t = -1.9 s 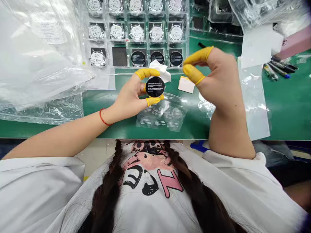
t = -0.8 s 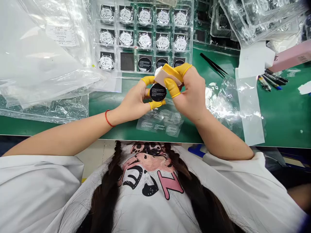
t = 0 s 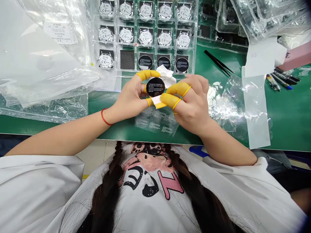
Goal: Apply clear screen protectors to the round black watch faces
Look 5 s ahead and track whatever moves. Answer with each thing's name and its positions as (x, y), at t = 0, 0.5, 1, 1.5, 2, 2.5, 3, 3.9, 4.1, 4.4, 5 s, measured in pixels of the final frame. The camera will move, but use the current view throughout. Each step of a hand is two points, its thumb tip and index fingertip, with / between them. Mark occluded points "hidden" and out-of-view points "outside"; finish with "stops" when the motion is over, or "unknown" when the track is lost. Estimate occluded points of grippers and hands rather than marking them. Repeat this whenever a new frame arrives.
round black watch face: (155, 87) (157, 87) (159, 94) (158, 93) (158, 93) (159, 95) (158, 96) (161, 101) (167, 92) (160, 41) (125, 59)
yellow and pale pink scraper card: (161, 101) (208, 67) (165, 99) (163, 104) (163, 105) (165, 98) (164, 85) (174, 91) (176, 92) (179, 94) (179, 94)
clear sheet of printed screen protectors: (157, 120) (167, 115) (157, 123) (155, 121) (155, 122) (156, 124) (157, 125) (162, 128) (162, 127) (161, 128) (159, 123)
left hand: (165, 104)/(159, 76) (166, 105)/(161, 77) (165, 107)/(162, 83) (162, 107)/(161, 82) (160, 106)/(160, 82) (165, 107)/(161, 84) (167, 106)/(161, 85) (167, 113)/(166, 91) (167, 110)/(161, 85) (165, 109)/(166, 103) (161, 107)/(165, 105)
right hand: (162, 95)/(157, 99) (209, 69)/(204, 68) (167, 100)/(160, 100) (163, 105)/(159, 105) (165, 105)/(161, 108) (165, 96)/(160, 97) (170, 87)/(164, 90) (163, 93)/(161, 93) (164, 92)/(165, 82) (157, 32)/(157, 33) (166, 39)/(166, 44)

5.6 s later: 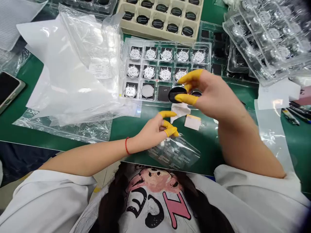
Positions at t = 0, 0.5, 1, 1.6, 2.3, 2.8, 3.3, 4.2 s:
round black watch face: (177, 95) (176, 128) (173, 126) (176, 121) (171, 119) (172, 117) (172, 118) (178, 127)
white wiping cloth: (180, 111) (180, 111) (180, 111) (181, 104) (178, 117) (171, 126) (185, 113) (185, 113)
clear sheet of printed screen protectors: (174, 152) (172, 156) (175, 153) (175, 153) (175, 147) (170, 145) (180, 142) (184, 145)
left hand: (178, 130)/(176, 118) (179, 139)/(182, 117) (177, 140)/(179, 117) (185, 137)/(180, 110) (181, 132)/(175, 109) (180, 131)/(173, 108) (181, 130)/(173, 108) (182, 138)/(182, 117)
right hand: (174, 99)/(178, 87) (181, 126)/(182, 122) (245, 133)/(265, 130) (177, 102)/(174, 99) (176, 119)/(168, 116) (173, 126)/(167, 122) (194, 109)/(193, 102) (186, 126)/(190, 130)

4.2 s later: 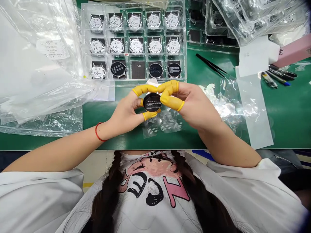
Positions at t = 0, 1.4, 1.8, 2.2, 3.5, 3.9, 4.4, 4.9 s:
round black watch face: (153, 102) (153, 104) (152, 102) (152, 102) (155, 106) (150, 102) (148, 97) (149, 98)
yellow and pale pink scraper card: (173, 99) (173, 99) (173, 99) (174, 98) (163, 93) (151, 111) (151, 112) (155, 109)
clear sheet of printed screen protectors: (162, 121) (162, 123) (163, 121) (158, 129) (158, 134) (152, 134) (150, 131) (151, 132)
left hand: (159, 114)/(156, 91) (158, 115)/(157, 93) (159, 115)/(155, 93) (160, 116)/(154, 93) (161, 120)/(159, 97) (158, 116)/(154, 93) (157, 114)/(152, 87) (158, 113)/(152, 88)
right hand: (157, 98)/(164, 103) (156, 97)/(160, 99) (165, 94)/(165, 92) (178, 103)/(178, 101) (162, 98)/(156, 95) (157, 108)/(150, 113) (158, 111)/(152, 111) (162, 106)/(154, 111)

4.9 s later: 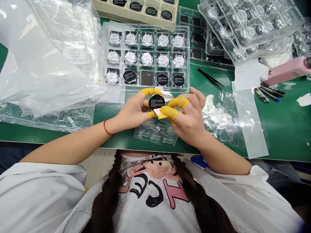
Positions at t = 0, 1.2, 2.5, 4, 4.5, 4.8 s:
round black watch face: (157, 103) (158, 106) (159, 107) (148, 76) stops
round black watch face: (146, 59) (146, 59) (146, 59) (158, 108) (160, 112) (156, 104)
yellow and pale pink scraper card: (162, 113) hidden hidden (177, 106) stops
white wiping cloth: (165, 94) (165, 94) (165, 94) (165, 94) (163, 91) (177, 88)
clear sheet of printed screen protectors: (156, 133) (154, 136) (155, 137) (160, 134) (162, 138) (164, 129)
left hand: (164, 116)/(160, 94) (161, 119)/(162, 99) (162, 120)/(165, 102) (164, 107)/(160, 105) (166, 125)/(166, 106) (163, 115)/(159, 96)
right hand: (168, 110)/(160, 114) (153, 115)/(158, 110) (150, 114)/(154, 112) (192, 96)/(188, 93) (162, 95)/(160, 91) (170, 97)/(168, 95)

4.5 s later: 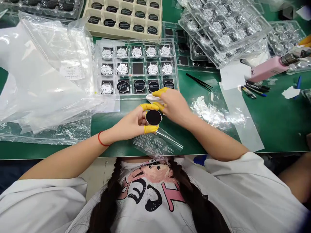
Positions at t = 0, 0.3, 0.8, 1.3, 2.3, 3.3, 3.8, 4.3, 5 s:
round black watch face: (154, 117) (149, 109) (149, 110) (147, 108) (147, 108) (153, 113) stops
yellow and pale pink scraper card: (169, 110) (169, 110) (169, 110) (169, 110) (169, 110) (169, 110) (169, 110) (169, 110) (174, 106)
white wiping cloth: (154, 98) (162, 96) (144, 117) (143, 112) (153, 97) stops
clear sheet of printed screen protectors: (157, 142) (158, 133) (157, 135) (155, 134) (162, 125) (162, 131) (163, 130) (162, 130) (161, 134)
left hand: (159, 129)/(158, 111) (156, 120)/(151, 103) (154, 122)/(152, 103) (154, 120)/(150, 102) (156, 118)/(147, 100) (159, 123)/(156, 105) (159, 123)/(156, 105) (159, 124)/(156, 105) (159, 122)/(153, 105)
right hand: (155, 101)/(153, 97) (161, 103)/(159, 102) (149, 117)/(143, 118) (146, 116)/(142, 114) (162, 102)/(163, 103) (154, 111)/(159, 110) (157, 108)/(159, 109) (158, 109)/(159, 110) (173, 108)/(176, 109)

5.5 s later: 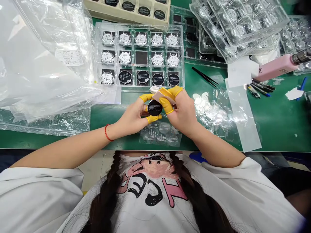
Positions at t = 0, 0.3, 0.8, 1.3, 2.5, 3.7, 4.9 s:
round black watch face: (155, 108) (157, 108) (154, 84) (142, 57) stops
round black watch face: (157, 60) (157, 60) (157, 60) (158, 58) (154, 109) (152, 104) (136, 82)
yellow and pale pink scraper card: (163, 96) (174, 92) (175, 107) stops
white wiping cloth: (155, 90) (155, 90) (155, 90) (155, 90) hidden (161, 99) (158, 94)
clear sheet of printed screen protectors: (161, 132) (164, 131) (161, 129) (160, 131) (161, 135) (162, 127) (158, 108)
left hand: (161, 118)/(157, 99) (162, 119)/(158, 100) (158, 111)/(152, 89) (156, 110)/(156, 97) (162, 120)/(163, 97) (159, 114)/(153, 97) (150, 91)/(136, 72)
right hand: (161, 99)/(161, 100) (172, 96)/(172, 87) (148, 81)/(149, 71) (153, 57)/(151, 55) (158, 108)/(157, 106) (158, 102)/(157, 103) (178, 104)/(177, 82)

